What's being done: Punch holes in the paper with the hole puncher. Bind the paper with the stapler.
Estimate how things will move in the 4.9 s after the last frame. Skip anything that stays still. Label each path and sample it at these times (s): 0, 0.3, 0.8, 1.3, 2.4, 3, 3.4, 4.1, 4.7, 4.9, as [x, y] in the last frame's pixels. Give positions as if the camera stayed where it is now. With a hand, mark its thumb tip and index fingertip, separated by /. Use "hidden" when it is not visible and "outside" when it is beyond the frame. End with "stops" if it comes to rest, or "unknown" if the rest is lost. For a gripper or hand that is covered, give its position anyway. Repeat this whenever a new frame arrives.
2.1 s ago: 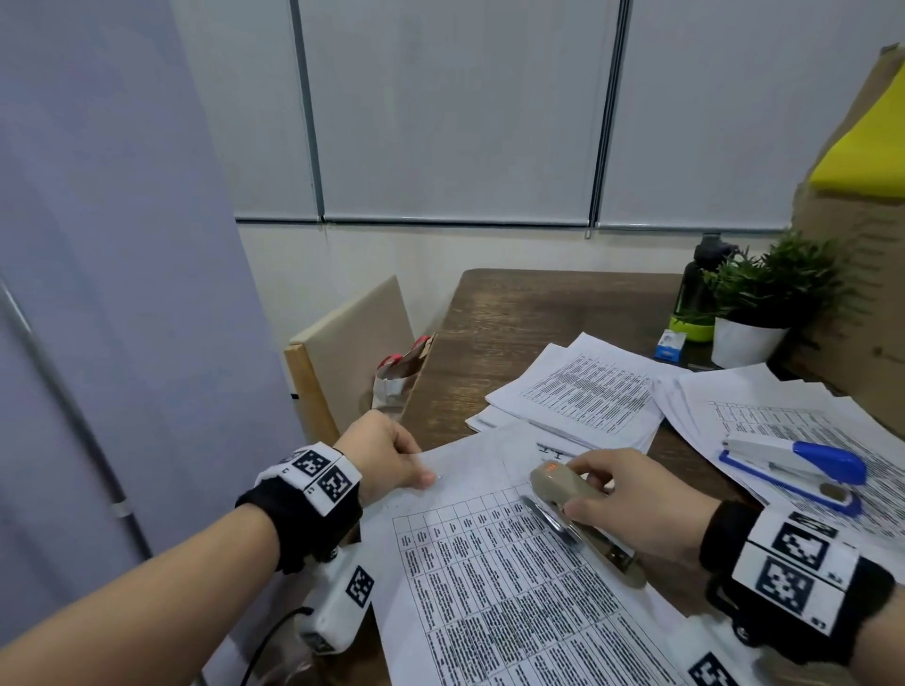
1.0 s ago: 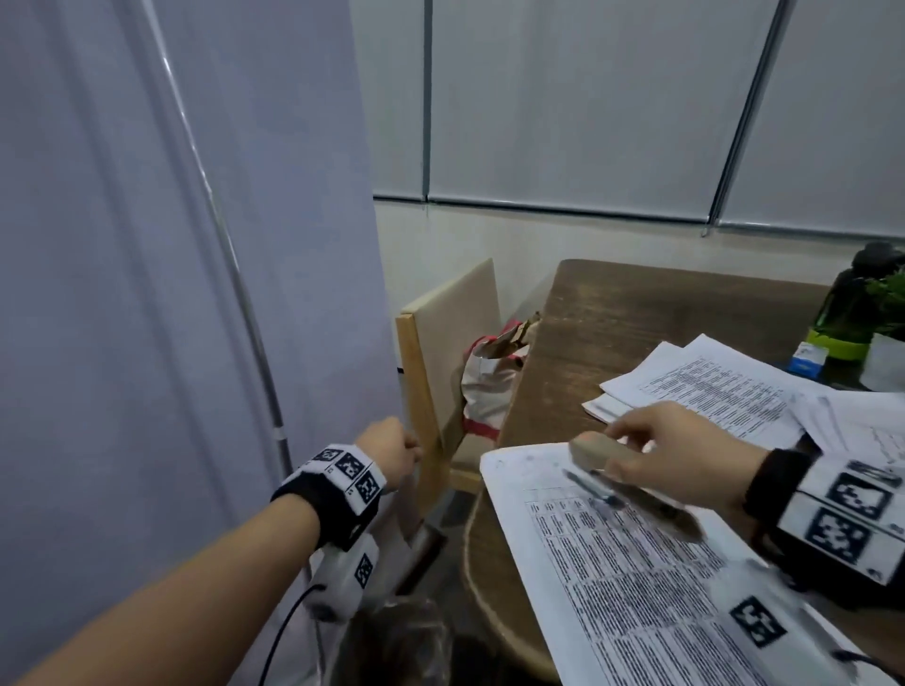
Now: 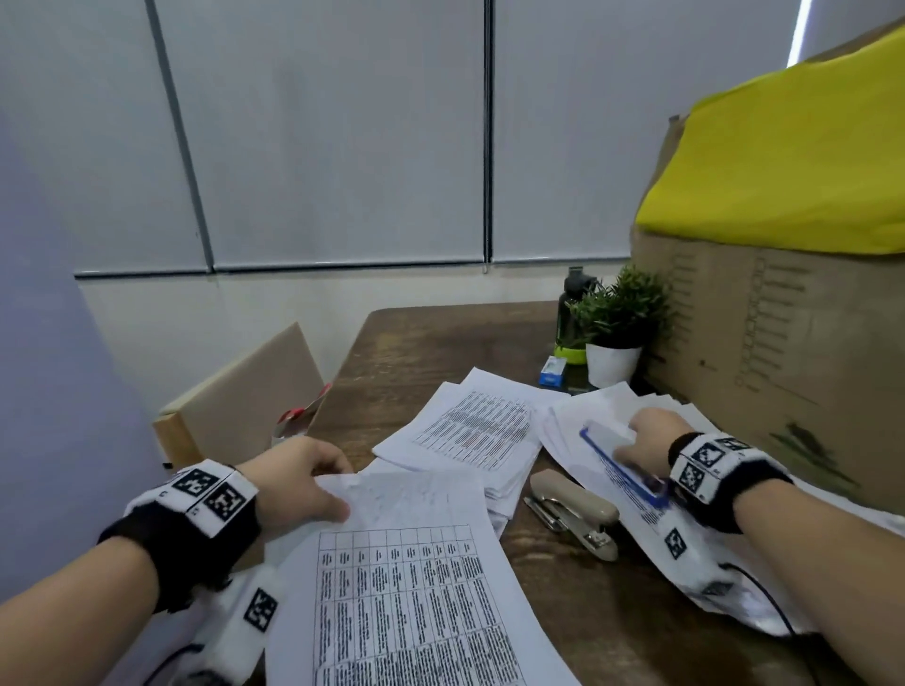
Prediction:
blue and white stapler: [622, 461] [623, 429] [540, 511] [511, 582] [499, 447] [498, 448] [497, 442] [557, 134] [464, 219] [518, 259]
set of printed sheets: [403, 594] [410, 579] [355, 610] [351, 642] [361, 445] [373, 447] [372, 449] [403, 463] [449, 490] [414, 503]
left hand: [345, 511]/[347, 493] [341, 477]/[331, 462] [295, 474]/[299, 481] [302, 496]/[294, 514] [296, 352]/[283, 347] [315, 353]/[257, 300] [283, 330]/[256, 300] [313, 358]/[313, 319] [360, 378]/[364, 344] [322, 402]/[325, 392]
right hand: [607, 447]/[634, 447] [603, 443]/[591, 413] [525, 512]/[486, 484] [501, 585]/[447, 553] [472, 462]/[440, 401] [465, 470]/[446, 391] [463, 466]/[448, 394] [505, 99]/[547, 93] [420, 176]/[448, 199] [493, 205]/[502, 232]

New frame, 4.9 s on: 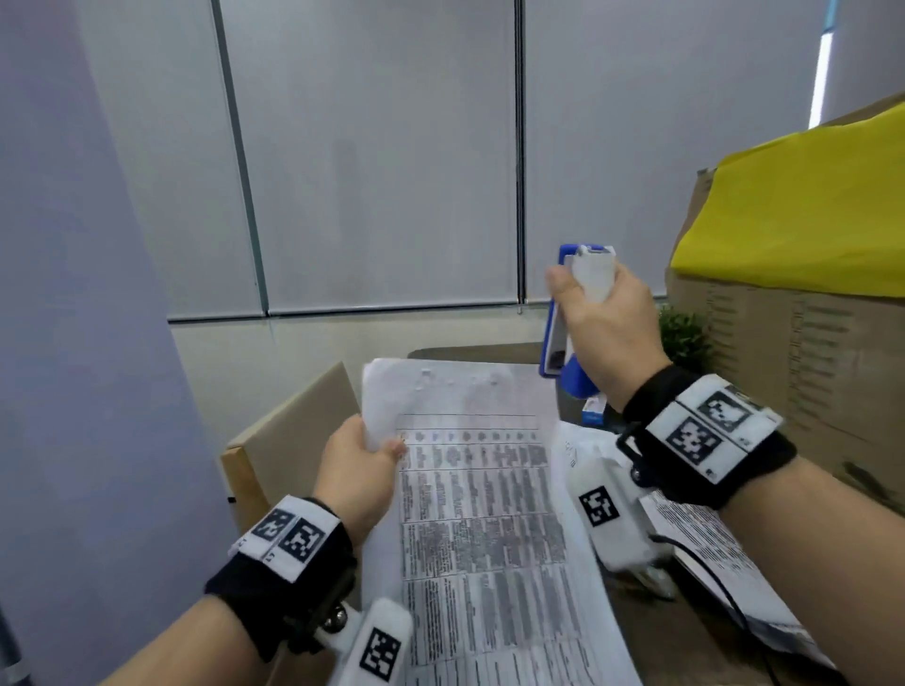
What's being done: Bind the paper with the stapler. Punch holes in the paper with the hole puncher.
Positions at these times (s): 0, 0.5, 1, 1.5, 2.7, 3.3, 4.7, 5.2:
beige stapler: [651, 580] [651, 580] [651, 580] [618, 543] [476, 601] [445, 565] [480, 573] [645, 541]
blue and white stapler: [577, 311] [692, 461] [693, 488] [694, 505] [694, 505] [694, 505] [694, 505] [679, 511]
set of printed sheets: [481, 530] [606, 506] [739, 536] stops
set of printed sheets: [521, 483] [521, 483] [541, 446] [559, 438] [455, 663] [444, 656] [444, 656] [502, 622]
left hand: [400, 435]/[401, 426] [498, 420]/[496, 419] [538, 531]/[542, 507] [508, 467]/[499, 478] outside/[429, 586] outside/[424, 597] [357, 570]/[344, 576] [419, 600]/[412, 580]
right hand: [554, 267]/[561, 288] [636, 430]/[672, 451] [676, 490]/[689, 479] [619, 544]/[616, 529] [479, 583]/[478, 593] [457, 553]/[453, 559] [490, 532]/[520, 563] [651, 473]/[666, 463]

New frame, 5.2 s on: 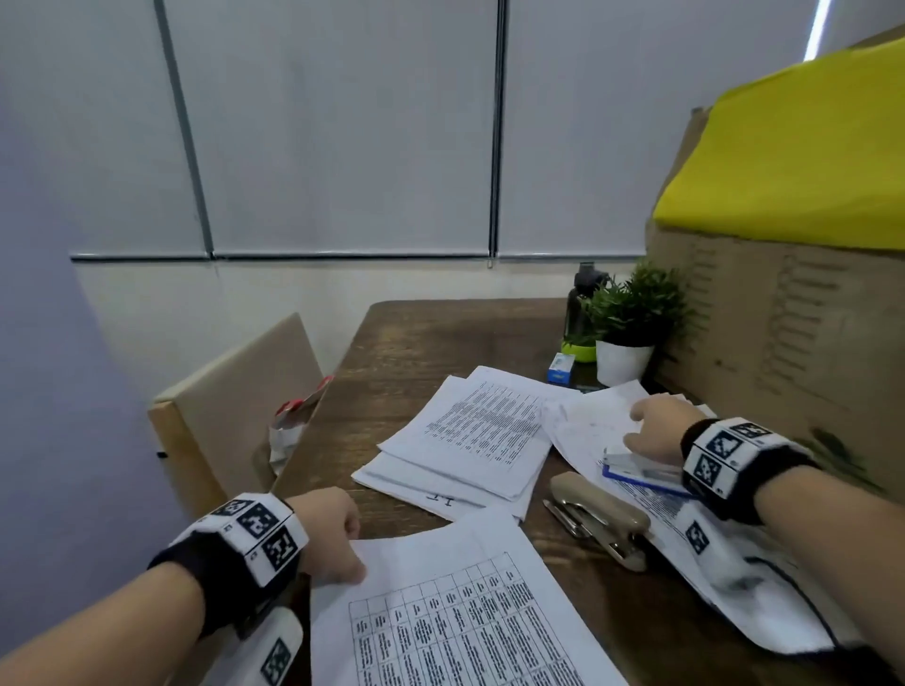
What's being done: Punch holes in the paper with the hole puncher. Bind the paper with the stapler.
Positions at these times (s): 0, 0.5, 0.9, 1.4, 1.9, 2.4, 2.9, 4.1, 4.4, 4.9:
beige stapler: [597, 516] [597, 516] [597, 516] [597, 516] [597, 516] [597, 516] [597, 516] [597, 516] [597, 516] [588, 482]
blue and white stapler: [643, 474] [651, 379] [547, 477] [521, 441] [664, 148] [514, 128] [588, 359] [638, 481] [648, 453] [703, 487]
set of printed sheets: [445, 615] [472, 585] [449, 556] [420, 472] [430, 460] [515, 558] [432, 477] [630, 537] stops
set of printed sheets: [474, 427] [474, 427] hidden hidden hidden hidden hidden [470, 434] [434, 484] [472, 587]
left hand: [359, 573]/[352, 551] [396, 496]/[391, 492] [356, 384]/[355, 380] [360, 364]/[358, 349] [364, 342]/[369, 342] [452, 365]/[443, 381] [369, 383]/[374, 394] [478, 445]/[475, 460] [452, 528]/[428, 536] [466, 675]/[467, 640]
right hand: [619, 436]/[635, 425] [644, 393]/[651, 391] [541, 511]/[506, 480] [503, 468]/[497, 447] [619, 100]/[654, 93] [458, 78]/[485, 123] [569, 353]/[567, 355] [660, 480]/[650, 471] [629, 443]/[631, 423] [586, 477]/[591, 482]

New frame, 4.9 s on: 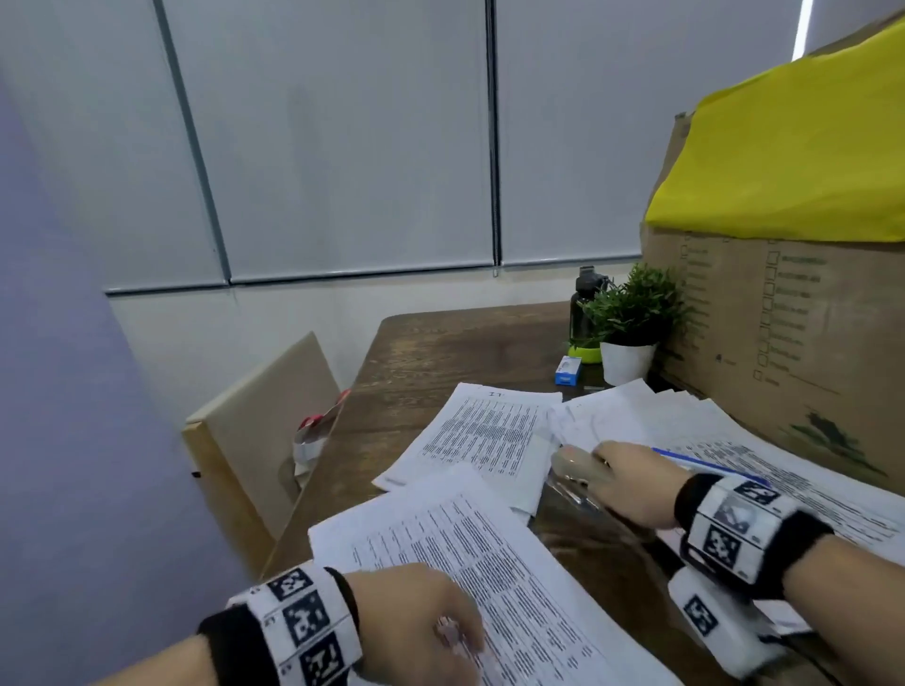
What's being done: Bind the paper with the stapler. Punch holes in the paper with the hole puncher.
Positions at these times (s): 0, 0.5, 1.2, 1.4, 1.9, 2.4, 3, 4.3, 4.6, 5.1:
beige stapler: [585, 478] [451, 582] [410, 534] [432, 547] [446, 554] [393, 550] [234, 629] [596, 555] stops
blue and white stapler: [707, 465] [707, 465] [707, 465] [707, 465] [707, 465] [707, 465] hidden [689, 481] [706, 393] [572, 481]
set of printed sheets: [488, 587] [466, 666] [466, 666] [466, 666] [466, 666] [466, 666] [466, 666] [451, 541] [447, 507] [433, 474]
left hand: [477, 656]/[479, 628] outside/[397, 584] outside/[401, 591] [349, 668]/[349, 577] [309, 597]/[312, 579] [351, 544]/[337, 507] [157, 617]/[158, 632] [405, 447]/[400, 433] [412, 388]/[411, 371] [370, 344]/[364, 310]
right hand: [585, 474]/[591, 478] [460, 574]/[463, 577] [425, 525]/[412, 525] [438, 528]/[439, 538] [447, 539]/[448, 521] [403, 543]/[390, 513] [263, 614]/[257, 609] [661, 466]/[686, 458] [708, 348]/[701, 355] [567, 476]/[517, 438]

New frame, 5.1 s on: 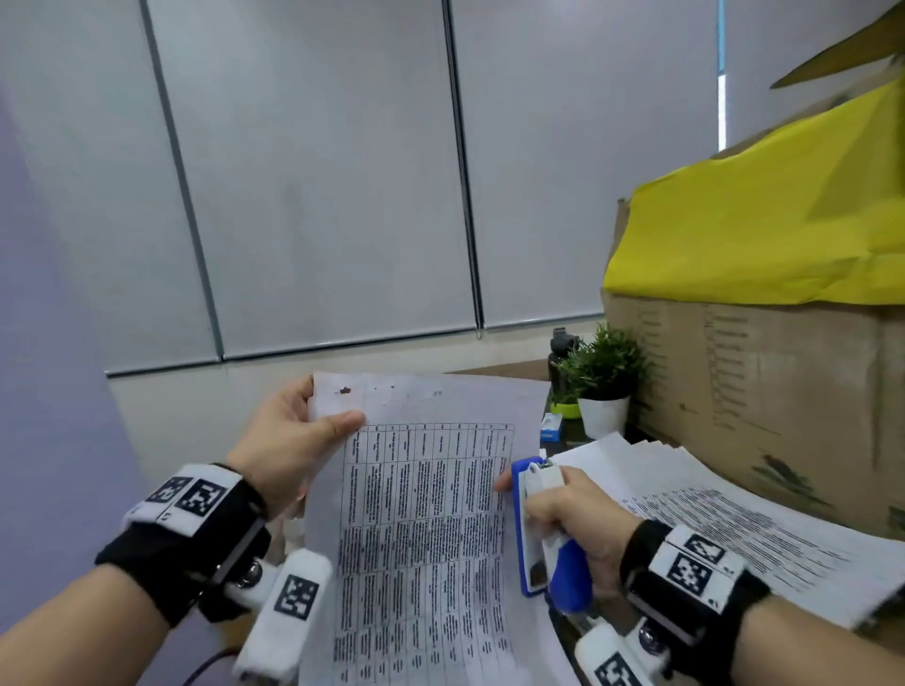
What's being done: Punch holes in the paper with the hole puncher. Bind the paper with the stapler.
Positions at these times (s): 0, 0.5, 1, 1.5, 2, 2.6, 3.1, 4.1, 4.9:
blue and white stapler: [549, 532] [522, 542] [514, 554] [570, 495] [493, 276] [457, 318] [471, 354] [474, 393] [627, 458]
set of printed sheets: [424, 537] [414, 530] [416, 506] [390, 503] [440, 497] [464, 537] [493, 551] [479, 576] [491, 487]
left hand: [360, 417]/[354, 388] [354, 467]/[330, 441] [357, 474]/[324, 445] [324, 462]/[322, 454] [382, 448]/[381, 436] [412, 478]/[418, 458] [436, 498]/[443, 485] [424, 532]/[428, 523] [427, 441]/[408, 447]
right hand: [537, 525]/[493, 493] [502, 548]/[470, 498] [488, 559]/[471, 500] [533, 442]/[542, 456] [465, 210]/[480, 227] [418, 244]/[435, 287] [431, 291]/[451, 320] [433, 335]/[443, 352] [608, 437]/[561, 426]

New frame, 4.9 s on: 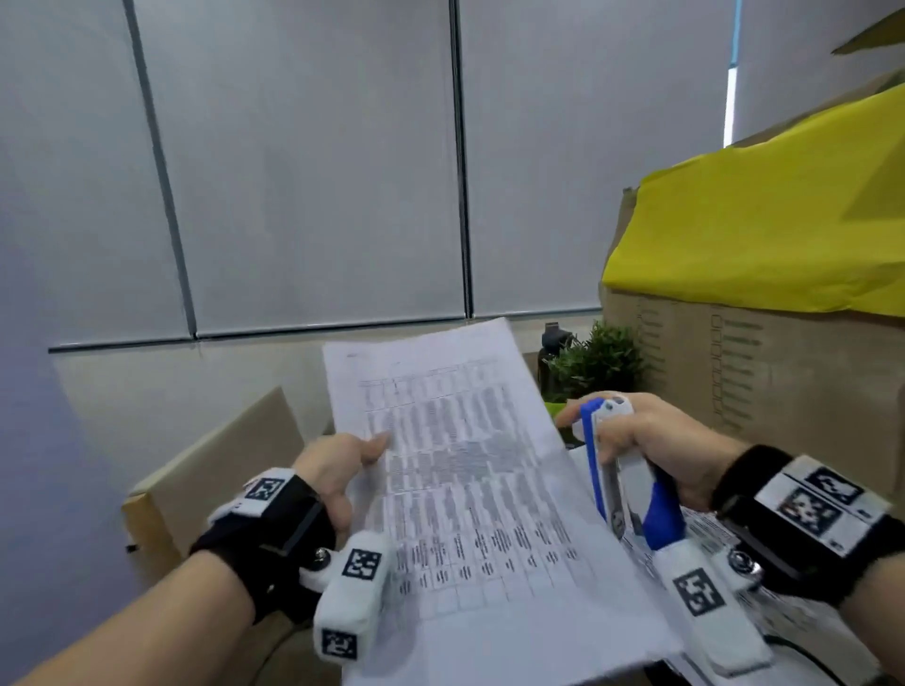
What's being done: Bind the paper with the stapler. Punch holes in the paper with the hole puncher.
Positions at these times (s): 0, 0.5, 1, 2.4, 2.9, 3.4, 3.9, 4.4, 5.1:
beige stapler: [556, 622] [556, 622] [556, 622] [434, 655] [392, 639] [422, 613] [465, 633] [278, 627] outside
blue and white stapler: [625, 472] [675, 490] [627, 523] stops
set of printed sheets: [474, 502] [584, 573] stops
set of printed sheets: hidden [454, 502] [464, 509] outside outside stops
left hand: [405, 446]/[384, 449] [446, 602]/[453, 552] [425, 540]/[409, 549] outside/[374, 625] outside/[380, 632] outside/[347, 681] [362, 679]/[371, 666] [286, 676]/[289, 655] outside
right hand: [613, 457]/[558, 439] [666, 490]/[661, 488] [532, 538]/[528, 530] [429, 628]/[432, 643] [393, 619]/[401, 640] [409, 583]/[427, 605] [449, 611]/[468, 623] [279, 639]/[283, 632] [285, 678]/outside

